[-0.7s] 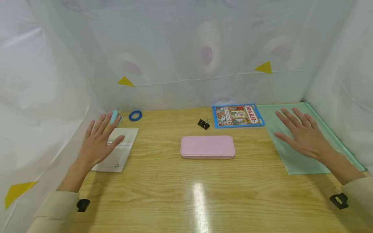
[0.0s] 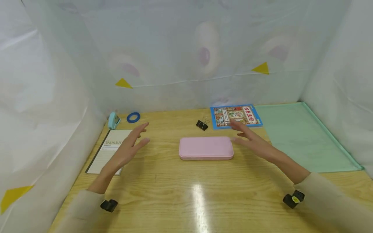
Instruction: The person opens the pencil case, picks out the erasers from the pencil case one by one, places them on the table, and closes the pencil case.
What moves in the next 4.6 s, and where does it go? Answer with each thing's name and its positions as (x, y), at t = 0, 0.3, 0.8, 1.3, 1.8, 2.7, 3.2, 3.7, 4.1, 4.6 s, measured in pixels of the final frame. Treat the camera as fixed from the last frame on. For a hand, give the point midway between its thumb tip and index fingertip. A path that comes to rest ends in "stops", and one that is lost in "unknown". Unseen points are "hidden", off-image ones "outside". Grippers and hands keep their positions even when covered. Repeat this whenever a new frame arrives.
pink pencil case: (206, 148) (206, 148) (206, 148) (206, 147) (205, 146) (203, 141) stops
left hand: (150, 131) (168, 137) (185, 147) (189, 149) (190, 146) (189, 138) stops
right hand: (233, 129) (214, 138) (209, 151) (209, 154) (209, 150) (211, 141) (210, 140) (211, 138) stops

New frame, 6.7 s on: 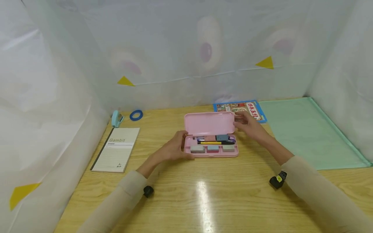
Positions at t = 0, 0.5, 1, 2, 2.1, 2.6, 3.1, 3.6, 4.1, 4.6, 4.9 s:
dark blue eraser: (222, 137) (222, 137) (222, 137) (241, 128) (243, 129) stops
pale pink eraser: (210, 138) (210, 138) (210, 138) (210, 138) (210, 138) (210, 138) (210, 138) (210, 138) (209, 138) (217, 133) (236, 126)
right hand: (236, 117) (232, 130) (226, 137) (245, 129) (247, 129) (247, 129) (238, 130) (218, 134) (212, 139) (221, 134) (239, 127)

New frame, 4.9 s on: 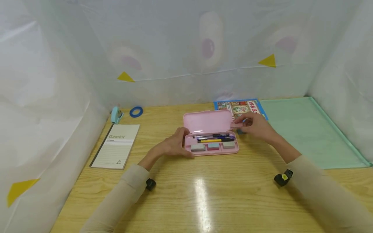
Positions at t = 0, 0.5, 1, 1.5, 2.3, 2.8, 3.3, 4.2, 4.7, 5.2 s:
pale pink eraser: (237, 125) (260, 125) (261, 129) stops
off-white eraser: (228, 144) (228, 144) (228, 144) (228, 144) (228, 144) (229, 145) (237, 136) (246, 137) stops
right hand: (240, 126) (261, 125) (262, 128) (259, 126) (233, 143) (232, 146) (240, 136) (249, 137) (243, 137) (233, 146)

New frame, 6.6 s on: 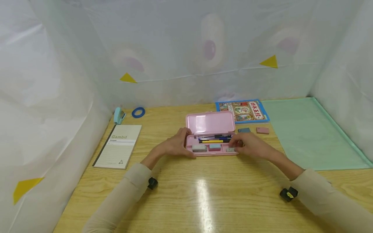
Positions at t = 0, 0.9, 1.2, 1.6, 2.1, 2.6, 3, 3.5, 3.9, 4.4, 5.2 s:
pale green patterned eraser: (231, 149) (252, 138) (262, 137) stops
light blue eraser: (215, 146) (215, 146) (215, 146) (215, 146) (215, 146) (215, 146) (215, 146) (215, 147) (229, 139) (250, 140) (252, 145)
right hand: (234, 148) (255, 136) (264, 136) (267, 137) (252, 135) (225, 143) (218, 146) (218, 148) (231, 141) (253, 141) (249, 140)

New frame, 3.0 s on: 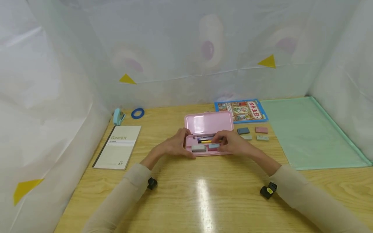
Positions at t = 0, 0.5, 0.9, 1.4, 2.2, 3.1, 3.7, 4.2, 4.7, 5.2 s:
light blue eraser: (214, 146) (214, 146) (228, 139) (249, 140) (251, 145) stops
bright pink eraser: hidden hidden (213, 148) (213, 148) (213, 148) (213, 148) (212, 149) (213, 149) (235, 140) (263, 142)
right hand: (217, 146) (217, 148) (230, 141) (251, 140) (247, 140) (219, 152) (216, 149) (217, 148) (239, 140) (266, 141)

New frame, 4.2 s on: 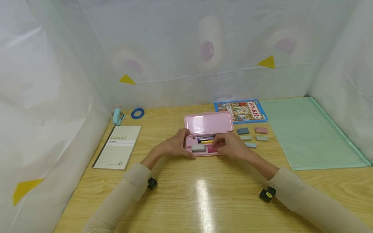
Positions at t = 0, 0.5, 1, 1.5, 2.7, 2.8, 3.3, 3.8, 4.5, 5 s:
bright pink eraser: (213, 150) (234, 140) (262, 142) (264, 144) stops
white eraser: (199, 148) (199, 148) (199, 148) (199, 148) (199, 148) (198, 148) (203, 145) (225, 141) (249, 145) (252, 153)
right hand: (217, 148) (239, 140) (266, 141) (269, 140) (203, 147) (202, 148) (207, 146) (229, 141) (253, 145) (257, 148)

